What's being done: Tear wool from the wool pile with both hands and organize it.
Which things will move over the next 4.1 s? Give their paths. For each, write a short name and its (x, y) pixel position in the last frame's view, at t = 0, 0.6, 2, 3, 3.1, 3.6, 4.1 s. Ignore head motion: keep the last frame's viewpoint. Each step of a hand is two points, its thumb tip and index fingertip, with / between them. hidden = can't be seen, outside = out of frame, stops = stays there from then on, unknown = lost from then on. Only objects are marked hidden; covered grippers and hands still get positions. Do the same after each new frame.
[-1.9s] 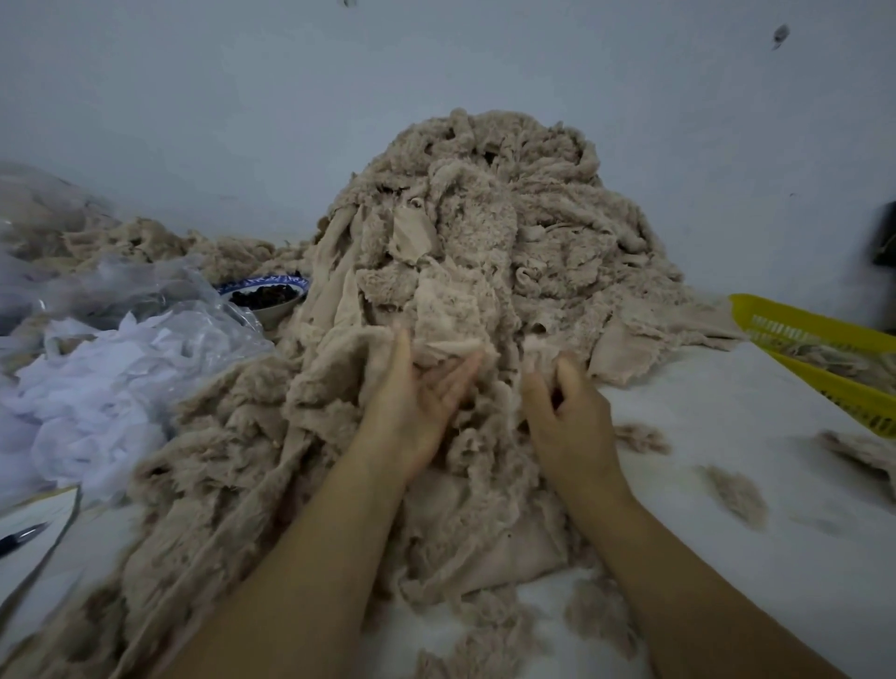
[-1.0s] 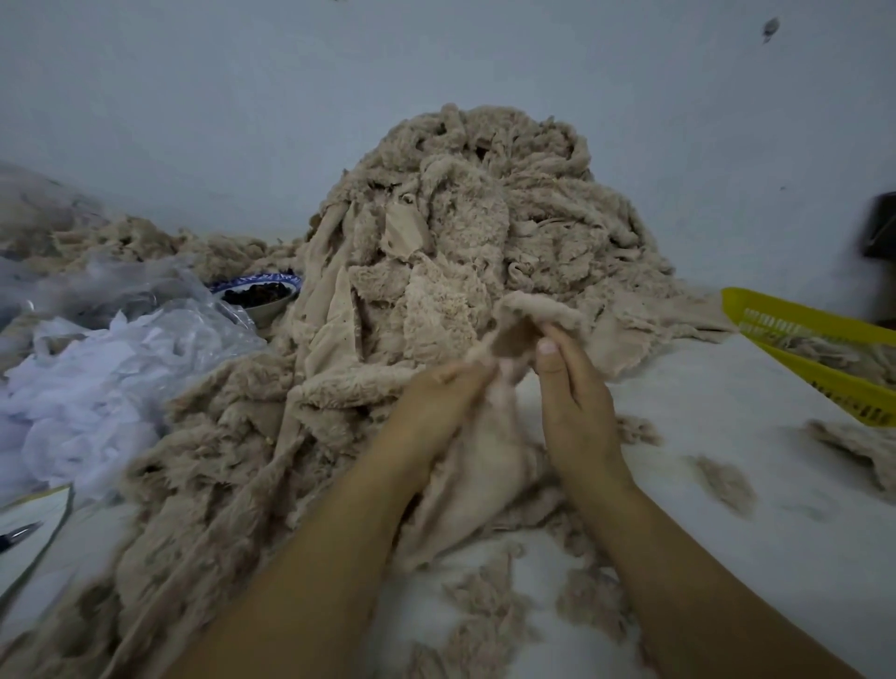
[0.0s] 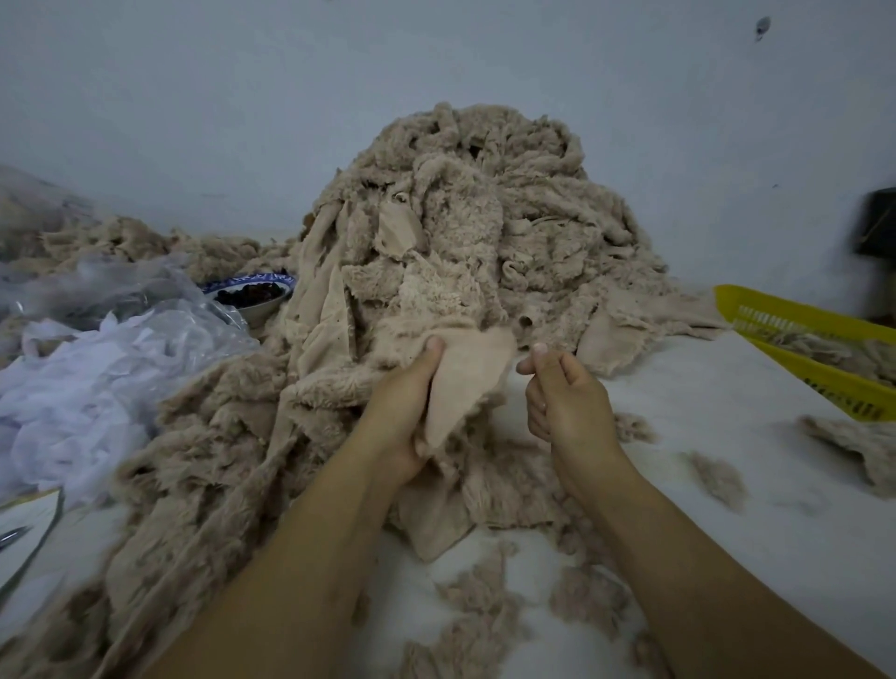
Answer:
beige plush fabric piece: (465, 381) (416, 343) (459, 374) (475, 381) (484, 375) (877, 352) hidden
small beige plush fabric panel: (612, 342) (612, 342) (612, 342) (612, 342) (612, 342) (612, 342) (630, 339)
long ragged beige plush strip: (350, 389) (332, 379) (335, 390) (345, 388) (346, 388) (378, 395) (368, 400)
left hand: (445, 338)/(474, 352) (369, 327)/(382, 302) (442, 321)/(458, 321) (454, 317)/(489, 319) (469, 323)/(499, 327) (494, 389)/(495, 413) (604, 356)/(609, 367)
right hand: (539, 341)/(526, 375) (505, 364)/(512, 411) (565, 348)/(531, 395) (458, 382)/(452, 390) (469, 385)/(469, 407) (527, 369)/(517, 375) (618, 373)/(613, 366)

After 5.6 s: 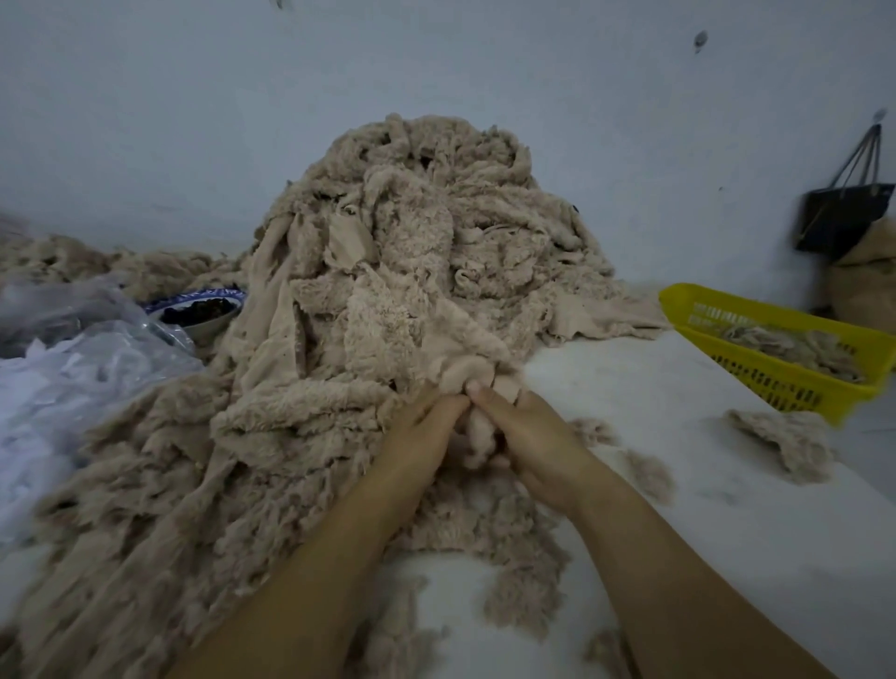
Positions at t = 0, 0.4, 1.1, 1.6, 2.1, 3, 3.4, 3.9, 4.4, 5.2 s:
small beige plush fabric panel: (473, 381) (671, 307) hidden hidden hidden hidden hidden hidden hidden hidden
long ragged beige plush strip: (315, 413) (330, 416) (356, 348) (428, 359) (450, 379) (451, 390) (456, 423) (463, 404) (452, 404) (409, 401)
left hand: (471, 390)/(488, 394) (467, 424)/(465, 449) (441, 323)/(431, 281) (513, 381)/(520, 390) (456, 396)/(474, 408) (373, 357)/(405, 345) (402, 372)/(369, 350) (439, 374)/(458, 377) (390, 402)/(401, 371) (379, 351)/(409, 350)
right hand: (466, 379)/(459, 416) (584, 340)/(564, 347) (497, 385)/(484, 410) (526, 357)/(510, 375) (489, 352)/(456, 386) (527, 362)/(500, 365) (542, 343)/(511, 342) (517, 353)/(464, 374) (533, 336)/(482, 367) (401, 471)/(448, 487)

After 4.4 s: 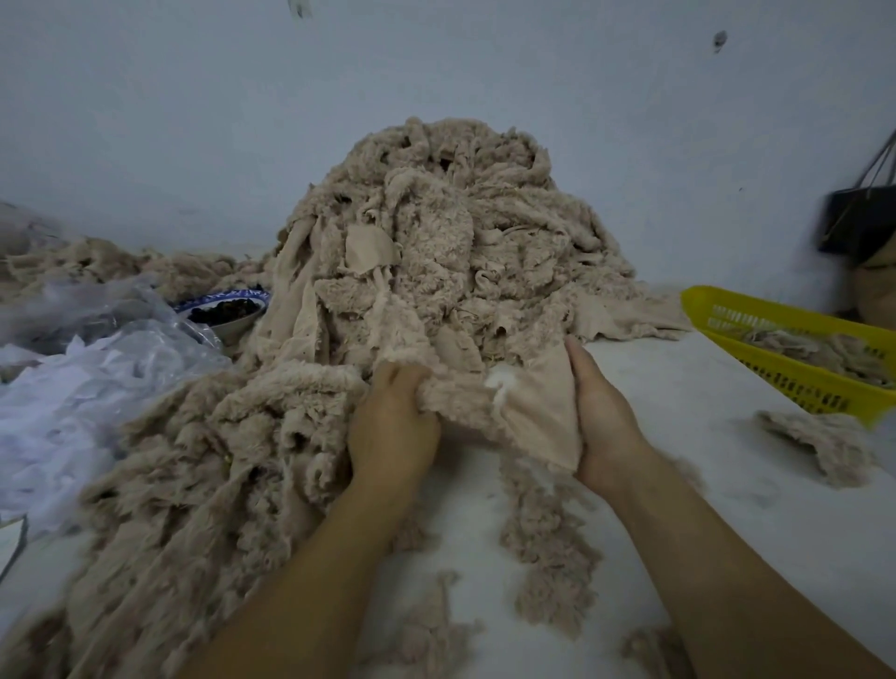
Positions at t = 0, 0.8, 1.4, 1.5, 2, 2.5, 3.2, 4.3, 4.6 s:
long ragged beige plush strip: (473, 403) (430, 400) (431, 405) (437, 412) (479, 414) (479, 413) (470, 439) (463, 443) (451, 449)
left hand: (415, 400)/(426, 370) (407, 348)/(435, 348) (399, 342)/(443, 350) (420, 345)/(459, 362) (460, 372)/(474, 370) (434, 359)/(459, 352) (474, 364)/(497, 384) (446, 363)/(463, 378) (420, 359)/(441, 366)
right hand: (560, 335)/(508, 365) (428, 468)/(475, 484) (466, 405)/(454, 379) (472, 384)/(450, 376) (543, 373)/(549, 395) (548, 366)/(545, 363) (469, 386)/(500, 421) (447, 395)/(439, 401) (447, 419)/(455, 441)

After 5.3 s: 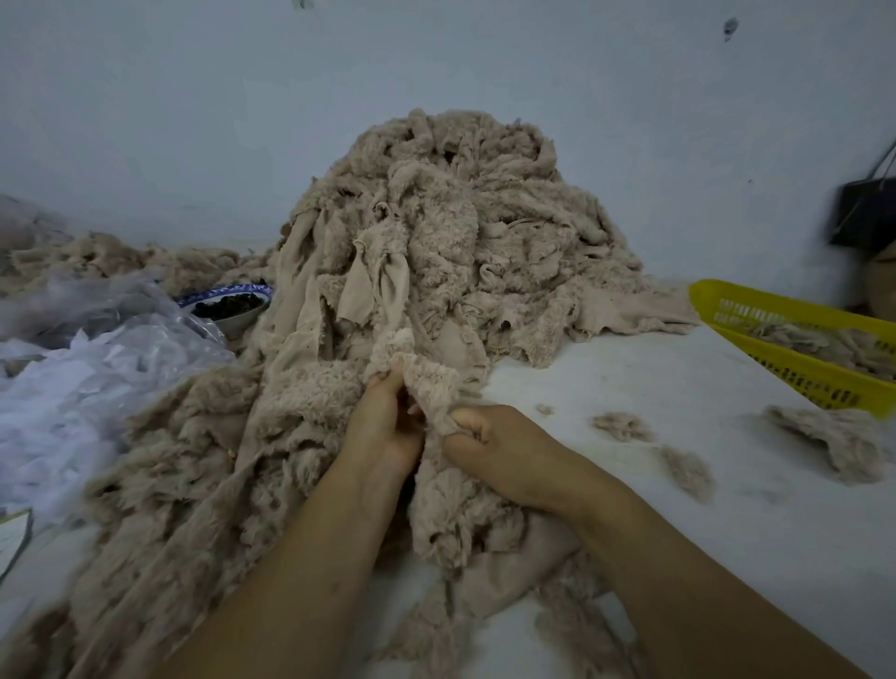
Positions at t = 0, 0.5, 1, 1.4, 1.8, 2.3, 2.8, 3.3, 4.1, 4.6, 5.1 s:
long ragged beige plush strip: (441, 448) (476, 432) (462, 387) (465, 401) (474, 379) (530, 384) (430, 368) (401, 399) (470, 373) (456, 414) (421, 386)
left hand: (412, 361)/(413, 365) (446, 343)/(460, 377) (339, 330)/(361, 337) (390, 350)/(405, 368) (394, 327)/(440, 321) (457, 423)/(442, 385) (286, 299)/(325, 285) (327, 337)/(385, 339) (443, 365)/(439, 392) (438, 363)/(451, 369) (338, 335)/(339, 315)
right hand: (442, 440)/(482, 447) (502, 337)/(459, 342) (565, 327)/(528, 337) (557, 336)/(542, 327) (438, 429)/(432, 395) (612, 346)/(588, 339) (572, 375)/(600, 353) (510, 404)/(498, 397) (509, 301)/(510, 327) (540, 367)/(521, 375) (528, 357)/(521, 348)

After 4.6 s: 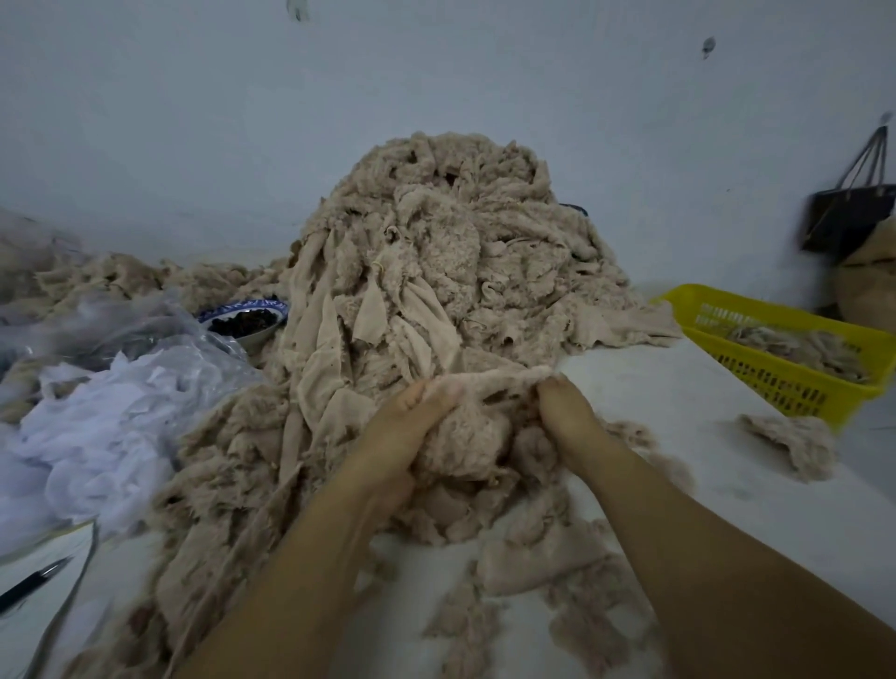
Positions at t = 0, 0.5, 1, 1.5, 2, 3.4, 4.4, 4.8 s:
long ragged beige plush strip: (473, 427) (443, 403) (427, 425) (458, 423) (461, 478) (446, 449) (453, 465) (450, 447)
fluffy beige fabric cutout: hidden hidden hidden hidden hidden (448, 335) (477, 401) (485, 412)
left hand: (462, 386)/(473, 391) (373, 361)/(374, 344) (495, 430)/(494, 419) (518, 436)/(487, 475) (502, 356)/(499, 386) (389, 297)/(419, 299) (467, 332)/(496, 356) (459, 335)/(477, 357)
right hand: (544, 382)/(527, 390) (534, 375)/(526, 366) (498, 349)/(479, 361) (552, 310)/(520, 312) (541, 341)/(530, 344) (531, 395)/(518, 398) (456, 350)/(465, 353) (459, 380)/(453, 393)

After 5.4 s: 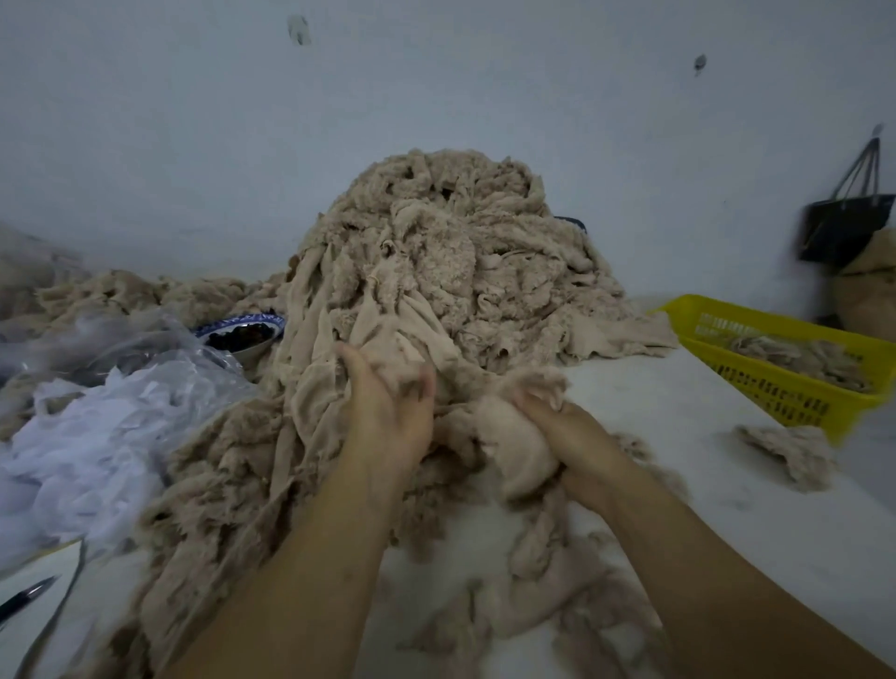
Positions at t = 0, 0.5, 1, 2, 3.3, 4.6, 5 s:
long ragged beige plush strip: (448, 420) (490, 473) (506, 475) (484, 489) (473, 435) (507, 433) (504, 445)
fluffy beige fabric cutout: (521, 427) (495, 406) (491, 394) (486, 430) (636, 351) (626, 344) (626, 344)
left hand: (352, 336)/(404, 348) (451, 376)/(471, 383) (513, 410)/(509, 437) (526, 429)/(509, 431) (436, 433)/(422, 418) (503, 459)/(496, 443) (457, 408)/(462, 430)
right hand: (506, 388)/(502, 407) (509, 374)/(493, 391) (510, 341)/(479, 359) (502, 396)/(498, 413) (529, 400)/(516, 412) (538, 403)/(505, 397) (556, 391)/(504, 394)

